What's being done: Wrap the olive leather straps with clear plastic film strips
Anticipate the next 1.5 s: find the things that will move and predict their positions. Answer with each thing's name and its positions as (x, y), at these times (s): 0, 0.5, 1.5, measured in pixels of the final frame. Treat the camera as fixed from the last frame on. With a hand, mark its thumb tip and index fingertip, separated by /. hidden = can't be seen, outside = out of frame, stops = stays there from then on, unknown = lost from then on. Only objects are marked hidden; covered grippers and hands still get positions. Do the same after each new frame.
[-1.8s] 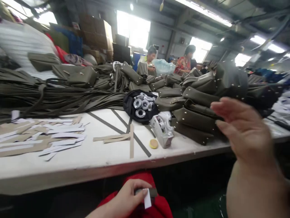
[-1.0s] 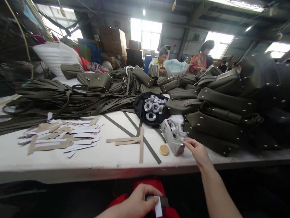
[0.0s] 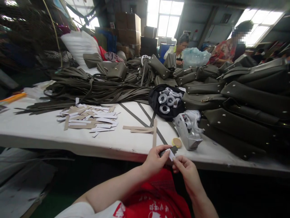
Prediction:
folded olive strap bundle with white paper band: (170, 152) (172, 151) (187, 157)
left hand: (169, 152)/(172, 148) (171, 149)/(172, 146) (186, 165)/(189, 154)
right hand: (173, 159)/(174, 164) (173, 156)/(173, 164) (186, 165)/(180, 156)

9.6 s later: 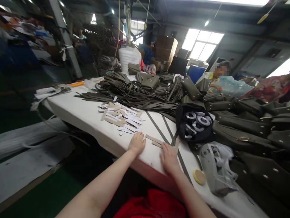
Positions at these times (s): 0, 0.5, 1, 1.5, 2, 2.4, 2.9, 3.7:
right hand: (163, 153)/(162, 145) (163, 148)/(163, 145) (161, 137)/(160, 140) (149, 135)/(149, 133) (205, 166)/(199, 164) (247, 179)/(240, 177) (196, 181)/(198, 172) (232, 170)/(230, 173)

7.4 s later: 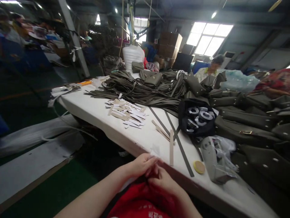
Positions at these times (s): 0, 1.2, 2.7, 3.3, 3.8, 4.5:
clear plastic film strip: (154, 154) (155, 164) (158, 170) (153, 155) (145, 129) (144, 128)
left hand: (159, 158)/(162, 166) (156, 167)/(150, 175) (157, 175)/(154, 189) (154, 169)/(153, 174) (146, 132)/(147, 138) (143, 131)/(143, 134)
right hand: (147, 181)/(144, 173) (163, 157)/(161, 160) (159, 164)/(159, 166) (156, 159)/(158, 164) (154, 128)/(154, 127) (154, 104)/(154, 103)

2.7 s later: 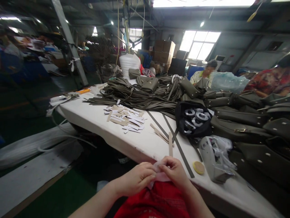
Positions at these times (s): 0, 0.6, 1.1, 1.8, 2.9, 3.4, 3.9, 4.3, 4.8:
clear plastic film strip: (158, 171) (152, 158) (144, 133) (143, 132) (150, 141) (137, 140) (124, 139) (121, 157) (153, 170)
long olive leather strap: hidden hidden hidden (148, 108) (156, 130) (171, 125) (191, 176) (205, 120) (172, 150)
left hand: (157, 177)/(155, 191) (154, 171)/(153, 176) (145, 136)/(146, 142) (142, 136)/(143, 139) (154, 123)/(152, 124) unknown
right hand: (158, 166)/(159, 168) (155, 162)/(158, 167) (153, 131)/(152, 131) (152, 108)/(151, 107) (165, 140)/(163, 138) (235, 140)/(240, 139) outside (209, 177)/(198, 171) (161, 160)/(154, 155)

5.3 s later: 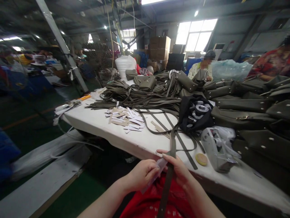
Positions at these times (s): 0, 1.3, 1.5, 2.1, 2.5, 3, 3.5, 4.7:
clear plastic film strip: (156, 171) (152, 180) (156, 176) (155, 169) (145, 176) (134, 180) (149, 171) (154, 172)
long olive leather strap: (173, 148) (183, 154) (178, 152) (168, 148) (166, 145) (164, 153) (163, 149) (178, 161)
left hand: (160, 168)/(162, 179) (160, 169)/(159, 177) (161, 166)/(162, 176) (158, 157)/(161, 167) (152, 151)/(154, 161) (135, 141)/(137, 150) (139, 140)/(140, 149) (161, 168)/(163, 173)
right hand: (164, 154)/(159, 152) (176, 156)/(172, 156) (166, 161)/(162, 163) (159, 158)/(160, 166) (158, 154)/(157, 160) (168, 151)/(165, 157) (159, 156)/(162, 162) (202, 134)/(191, 141)

